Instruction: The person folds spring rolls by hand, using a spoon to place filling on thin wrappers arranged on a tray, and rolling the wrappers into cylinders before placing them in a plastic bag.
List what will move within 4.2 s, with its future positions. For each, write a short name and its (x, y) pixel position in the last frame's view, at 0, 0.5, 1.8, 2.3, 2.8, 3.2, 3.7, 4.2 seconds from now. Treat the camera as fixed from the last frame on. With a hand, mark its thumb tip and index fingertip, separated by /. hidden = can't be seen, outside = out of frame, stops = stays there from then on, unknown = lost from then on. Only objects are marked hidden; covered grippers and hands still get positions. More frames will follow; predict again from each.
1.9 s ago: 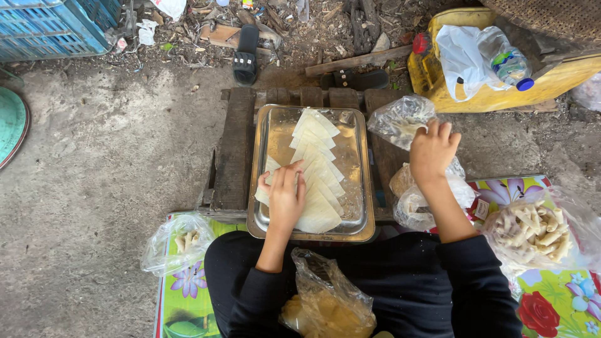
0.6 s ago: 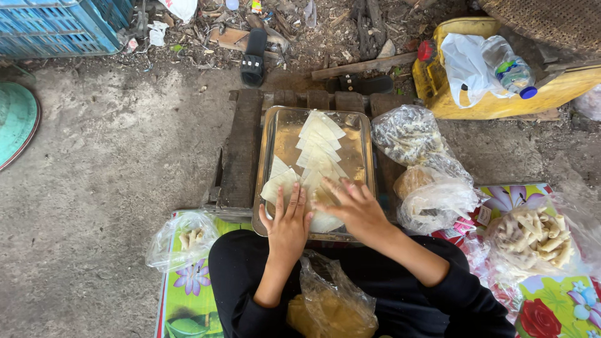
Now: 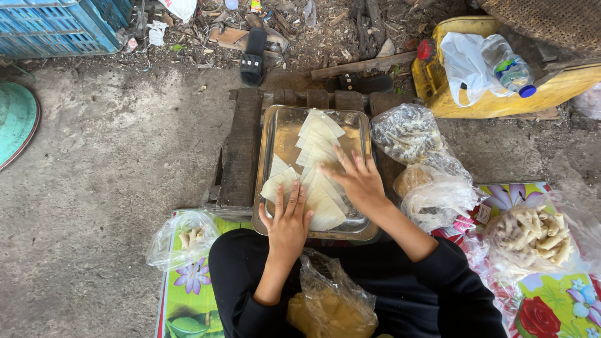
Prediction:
left hand: (310, 210)/(302, 189) (310, 211)/(301, 189) (310, 210)/(301, 188) (310, 210)/(301, 189) (310, 210)/(301, 189) (309, 210)/(301, 188) (309, 211)/(307, 188) (324, 206)/(328, 192)
right hand: (355, 180)/(320, 165) (349, 200)/(315, 191) (373, 192)/(359, 169) (377, 212)/(361, 191) (377, 217)/(369, 184) (402, 215)/(402, 215) (454, 214)/(463, 202) (449, 208)/(450, 198)

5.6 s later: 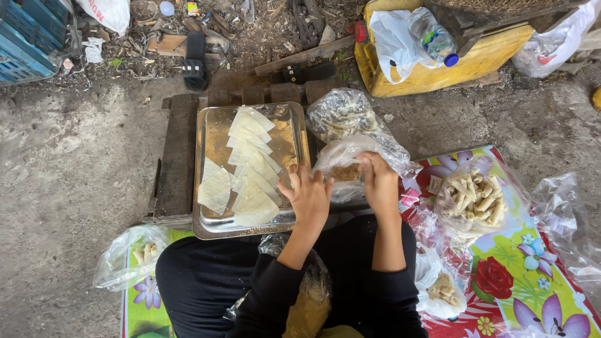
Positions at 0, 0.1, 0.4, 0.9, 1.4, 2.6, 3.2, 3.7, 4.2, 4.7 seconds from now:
white plastic spoon: hidden hidden hidden hidden hidden (264, 209) (260, 207) (366, 185) (361, 175) (361, 175)
plastic bag of brown filling: (347, 169) (347, 167) (352, 166) (366, 165) (363, 169) (355, 173) stops
left hand: (330, 180)/(318, 179) (330, 180)/(319, 178) (340, 171)/(325, 165) (345, 155)/(335, 143) (327, 180)/(318, 160) (238, 228)/(235, 225) (241, 226)/(237, 220) (247, 229)/(242, 216) (246, 228)/(243, 220) (247, 229)/(245, 220)
right hand: (365, 159)/(362, 154) (373, 160)/(371, 158) (374, 161)/(373, 160) (403, 167)/(401, 162) (402, 169)/(405, 160) (289, 214)/(283, 207) (290, 219)/(282, 212) (392, 197)/(387, 196) (353, 197)/(354, 180) (269, 227)/(263, 211)

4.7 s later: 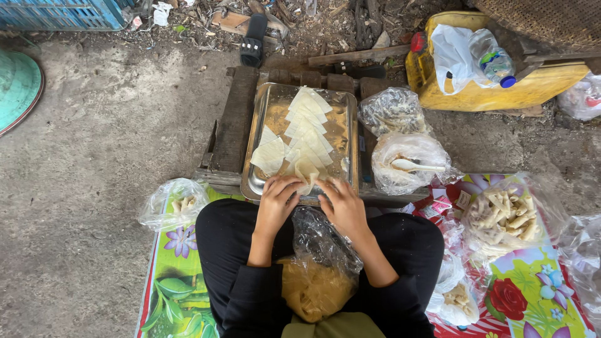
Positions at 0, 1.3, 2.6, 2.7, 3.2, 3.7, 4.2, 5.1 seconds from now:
spring roll wrapper: (308, 177) (310, 162) (307, 159) (307, 159) (307, 157) stops
left hand: (299, 194)/(300, 184) (302, 171)/(301, 168) (303, 167)/(300, 167) (303, 167)/(299, 166) (301, 167)/(301, 164) (303, 166)/(300, 162) (303, 166)/(301, 160) (305, 160)/(304, 149)
right hand: (319, 196)/(317, 179) (309, 169)/(316, 169) (307, 173)/(310, 168) (308, 169)/(311, 166) (309, 168)/(311, 163) (312, 163)/(311, 160) (312, 163)/(311, 158) (318, 152)/(318, 140)

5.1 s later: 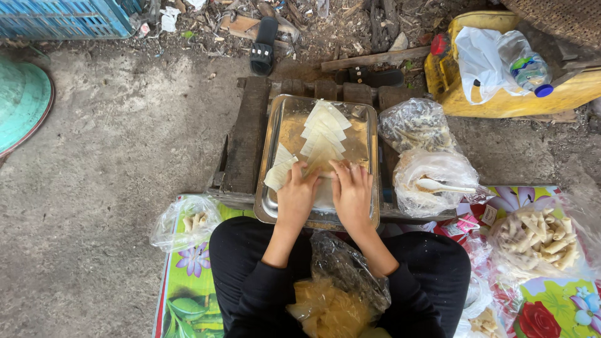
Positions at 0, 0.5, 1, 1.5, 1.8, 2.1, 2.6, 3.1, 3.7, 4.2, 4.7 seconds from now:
white plastic spoon: (440, 187) (440, 187) (440, 187) (440, 187) (445, 186) (442, 188) (436, 186) (453, 189) (344, 189) (354, 183) (439, 191)
spring roll wrapper: (323, 173) (299, 155) hidden hidden hidden hidden hidden hidden hidden hidden hidden
left hand: (319, 181)/(318, 170) (296, 161)/(299, 153) (189, 220)/(168, 217) (325, 208)/(327, 196) (319, 204)/(317, 196) (314, 202)/(310, 189) (315, 200)/(312, 189) (320, 200)/(320, 185) (319, 202)/(318, 184) (326, 208)/(326, 190) (324, 206)/(328, 196)
right hand: (334, 175)/(333, 162) (328, 186)/(328, 181) (351, 186)/(349, 181) (456, 199)/(470, 191) (458, 188)/(468, 182) (456, 192)/(464, 189) (446, 182)/(447, 182) (487, 195)/(480, 194) (363, 194)/(363, 189) (379, 187)/(375, 184) (461, 195)/(464, 190)

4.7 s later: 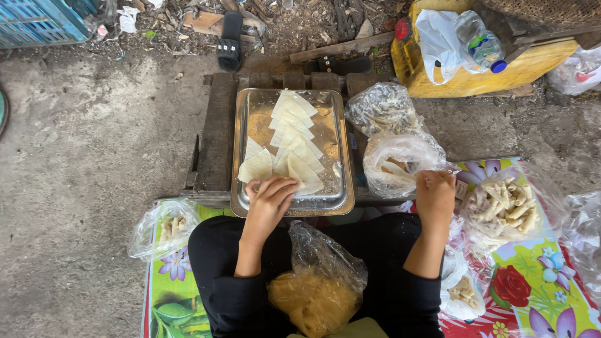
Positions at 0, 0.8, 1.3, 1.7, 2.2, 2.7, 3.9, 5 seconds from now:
spring roll wrapper: (303, 178) (304, 174) (303, 172) (301, 172) (299, 173) (299, 172) (298, 165) (295, 163)
left hand: (294, 196)/(296, 185) (291, 181)/(292, 180) (291, 179)/(291, 177) (290, 193)/(293, 179) (292, 181)/(292, 172) (286, 190)/(294, 176) (294, 174)/(292, 172) (292, 174)/(289, 168)
right hand: (424, 174)/(426, 168) (308, 203)/(303, 194) (308, 198)/(310, 183) (298, 193)/(302, 177) (302, 197)/(305, 179) (304, 194)/(301, 177) (303, 174)/(301, 171) (296, 167)/(297, 164)

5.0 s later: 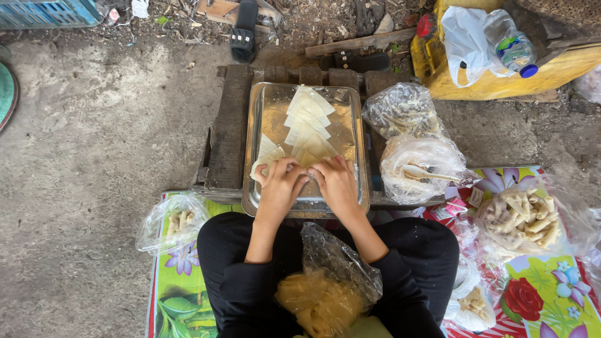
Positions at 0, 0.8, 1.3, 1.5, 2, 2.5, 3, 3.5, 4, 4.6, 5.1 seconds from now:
spring roll wrapper: (308, 164) (308, 163) (307, 164) (306, 162) (304, 159) (301, 157) (300, 155) (250, 174) hidden hidden hidden
left hand: (307, 179)/(303, 173) (304, 175)/(303, 168) (304, 178)/(305, 166) (304, 176)/(304, 167) (302, 177)/(304, 163) (302, 177)/(302, 162) (302, 178)/(299, 165) (252, 184)/(246, 175) (257, 184)/(258, 176) (292, 179)/(290, 171) (313, 162)/(312, 160)
right hand: (310, 171)/(312, 169) (309, 174)/(310, 170) (313, 171)/(312, 164) (312, 172)/(313, 167) (311, 165)/(310, 160) (308, 162)/(308, 155) (308, 158)/(307, 154) (256, 181)/(255, 174) (271, 197)/(264, 189) (440, 184)/(451, 175) (447, 181)/(453, 179)

